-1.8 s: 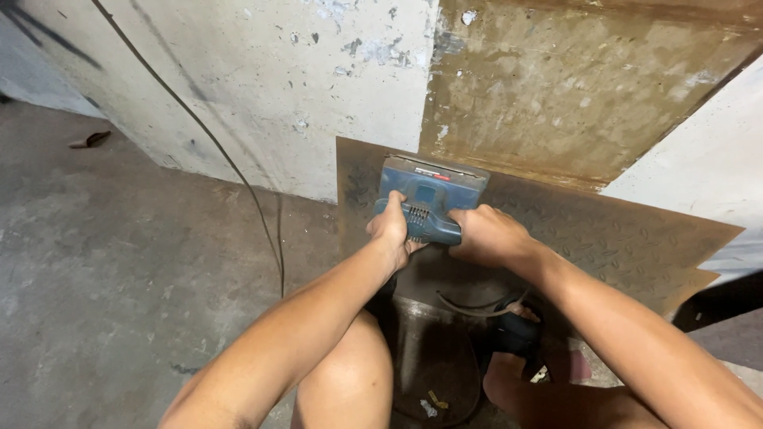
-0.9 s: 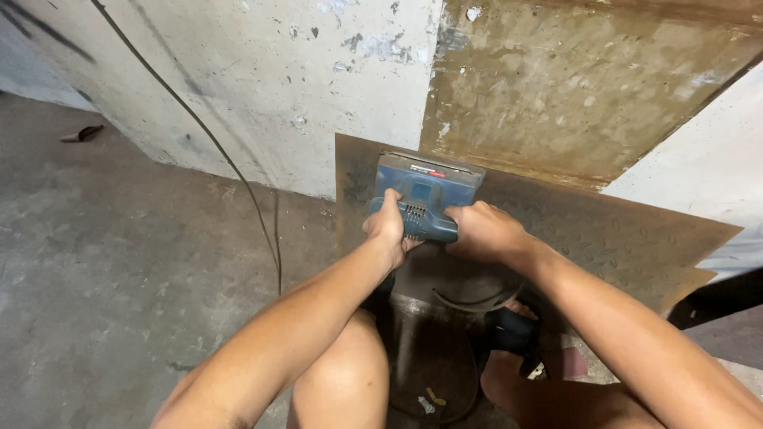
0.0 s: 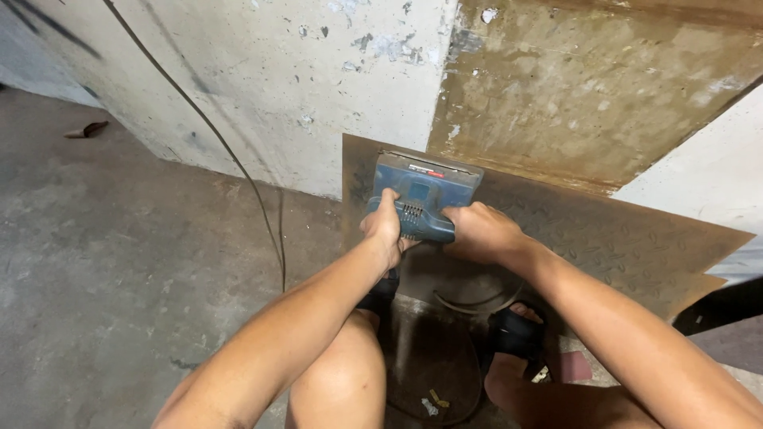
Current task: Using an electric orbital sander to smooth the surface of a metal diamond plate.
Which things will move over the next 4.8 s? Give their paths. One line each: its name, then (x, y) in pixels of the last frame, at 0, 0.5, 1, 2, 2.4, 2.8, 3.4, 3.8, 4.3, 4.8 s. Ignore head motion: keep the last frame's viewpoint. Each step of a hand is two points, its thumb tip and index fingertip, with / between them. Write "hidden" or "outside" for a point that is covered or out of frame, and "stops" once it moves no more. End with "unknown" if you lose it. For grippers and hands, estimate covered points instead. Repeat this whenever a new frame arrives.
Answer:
blue electric orbital sander: (421, 199) (411, 199) (406, 197) (399, 196) (397, 196) (393, 193) (387, 190) (382, 188) (377, 188) (386, 193)
left hand: (399, 192)/(385, 217) (391, 191)/(381, 214) (387, 190)/(383, 207) (379, 187)/(379, 204) (375, 187)/(375, 204) (373, 185)/(371, 202) (366, 184)/(366, 202) (360, 182)/(358, 202) (356, 180)/(343, 206) (365, 185)/(362, 206)
right hand: (440, 242)/(445, 238) (427, 241)/(434, 239) (423, 237)/(431, 239) (416, 239)/(425, 233) (412, 238)/(421, 232) (410, 235)/(420, 229) (405, 238)/(412, 227) (399, 238)/(406, 227) (392, 234)/(396, 226) (405, 237)/(412, 228)

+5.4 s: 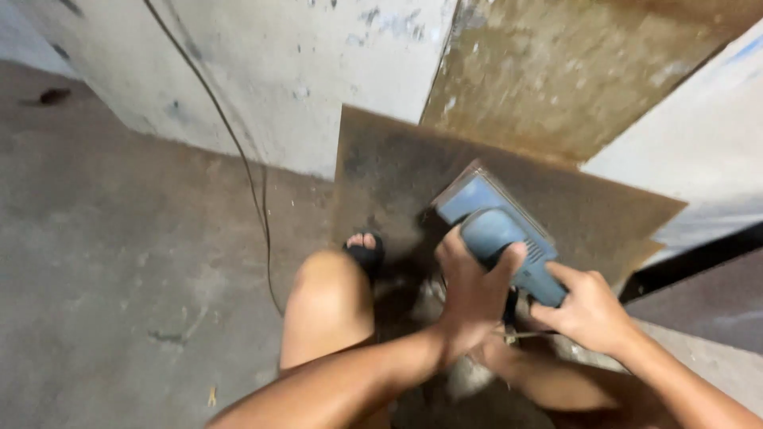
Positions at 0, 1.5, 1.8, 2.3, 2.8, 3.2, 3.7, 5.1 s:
blue electric orbital sander: (497, 232) (509, 348) (514, 352) (503, 337) (494, 313) (501, 325) (493, 327) (491, 348)
rusty metal diamond plate: (483, 212) (483, 212) (483, 212) (483, 212) (483, 212) (483, 212) (402, 182) hidden
left hand: (513, 249)/(461, 232) (546, 407)/(534, 372) (557, 411)/(543, 370) (338, 93)/(332, 101) (321, 122)/(320, 146) (328, 116)/(329, 125) (271, 119)/(270, 121) unknown
right hand: (529, 312)/(540, 291) (487, 389)/(481, 385) (469, 396)/(468, 393) (474, 371)/(478, 385) (469, 346)/(461, 365) (475, 354)/(468, 373) (469, 361)/(465, 376) (468, 382)/(473, 401)

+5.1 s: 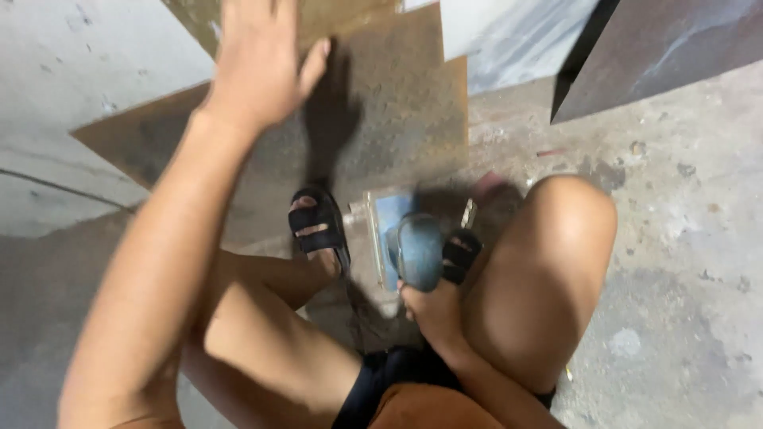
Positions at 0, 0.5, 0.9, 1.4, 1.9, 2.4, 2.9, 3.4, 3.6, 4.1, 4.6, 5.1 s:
blue electric orbital sander: (408, 241) (413, 203) (399, 106) (399, 101) (386, 98) (374, 107) (385, 110) (395, 106) (396, 102) (388, 86) (394, 90) (399, 96)
right hand: (403, 281)/(411, 295) (399, 243)/(407, 250) (393, 166)/(392, 177) (403, 163)/(404, 169) (388, 163)/(399, 166) (383, 152)/(398, 163) (391, 160)/(398, 179) (384, 166)/(387, 188) (387, 167)/(390, 183) (380, 149)/(383, 166) (386, 151)/(389, 170) (388, 151)/(390, 172)

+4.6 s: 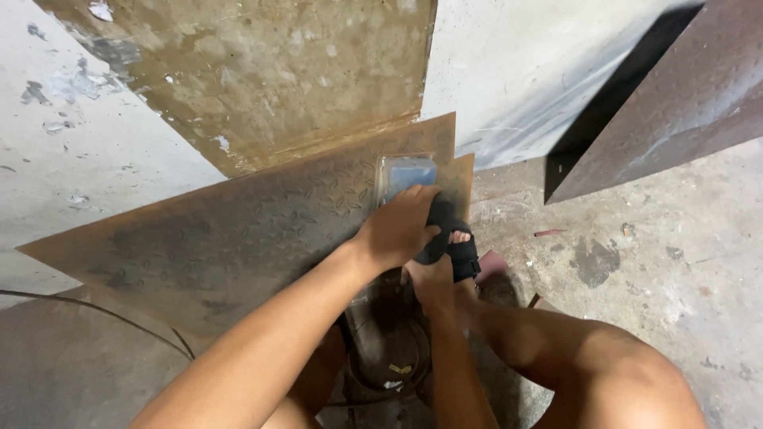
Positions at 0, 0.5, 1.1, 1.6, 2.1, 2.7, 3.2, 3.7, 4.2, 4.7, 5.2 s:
blue electric orbital sander: (414, 203) (420, 211) (407, 226) (375, 233) (366, 240) (365, 246) (357, 242) (342, 242) (367, 240) (383, 239) (365, 247)
left hand: (438, 229)/(437, 193) (440, 238)/(440, 191) (420, 244)/(412, 214) (382, 253)/(382, 223) (372, 264)/(373, 230) (366, 270)/(369, 238) (362, 274)/(353, 238) (352, 267)/(337, 242) (347, 278)/(336, 258) (352, 279)/(338, 258) (339, 274)/(324, 253)
right hand: (402, 260)/(404, 280) (405, 261)/(406, 284) (390, 272)/(399, 293) (371, 286)/(384, 294) (363, 290)/(370, 298) (353, 300)/(356, 306) (342, 288)/(342, 303) (342, 294)/(343, 304) (349, 287)/(348, 305) (362, 280)/(360, 298) (350, 294)/(354, 305)

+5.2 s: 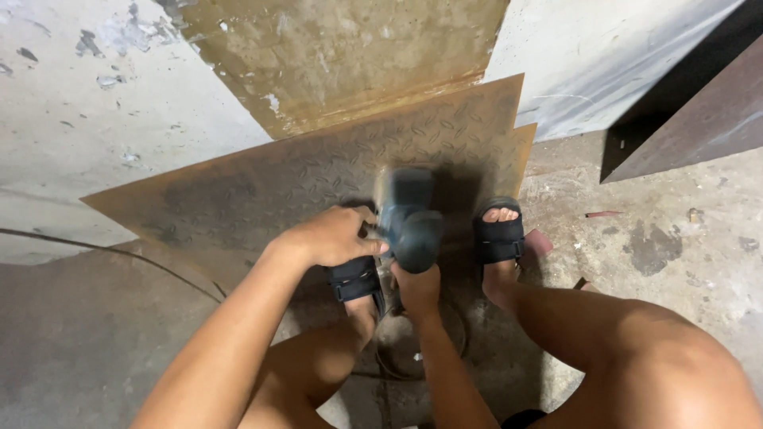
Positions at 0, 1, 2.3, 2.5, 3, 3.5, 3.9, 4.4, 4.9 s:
blue electric orbital sander: (409, 219) (390, 219) (392, 224) (395, 222) (405, 216) (410, 213) (428, 208) (475, 204) (486, 200)
left hand: (389, 247)/(371, 223) (370, 237)/(355, 215) (368, 244)/(354, 220) (372, 246)/(358, 229) (365, 252)/(350, 242) (355, 253)/(343, 241) (360, 254)/(352, 240) (380, 245)/(365, 230) (385, 188)/(370, 177)
right hand: (392, 266)/(395, 278) (388, 265)/(391, 281) (386, 273)/(397, 272) (383, 269)/(395, 270) (397, 267)/(408, 271) (396, 259)/(403, 267) (414, 253)/(414, 270) (448, 237)/(445, 251) (461, 243)/(463, 256)

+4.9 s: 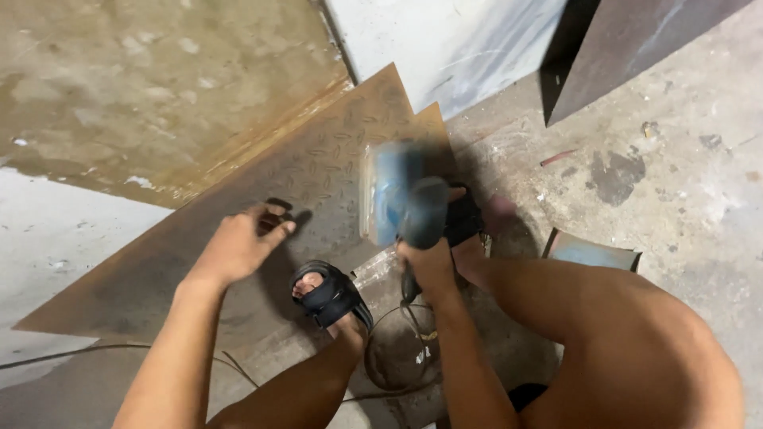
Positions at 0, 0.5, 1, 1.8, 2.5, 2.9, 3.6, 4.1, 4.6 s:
blue electric orbital sander: (407, 199) (437, 185) (443, 185) (394, 172) (380, 175) (392, 171) stops
left hand: (293, 225)/(282, 216) (269, 212)/(263, 213) (272, 210)/(264, 213) (280, 216)/(270, 211) (278, 221)/(268, 215) (279, 228)/(265, 223) (280, 239)/(267, 233) (277, 241)/(264, 237) (275, 243)/(263, 239)
right hand: (396, 250)/(400, 263) (423, 226)/(427, 244) (427, 223)/(431, 238) (381, 222)/(388, 235) (378, 229)/(388, 232) (383, 222)/(389, 237) (373, 221)/(376, 236) (376, 217)/(374, 223) (372, 211)/(372, 220)

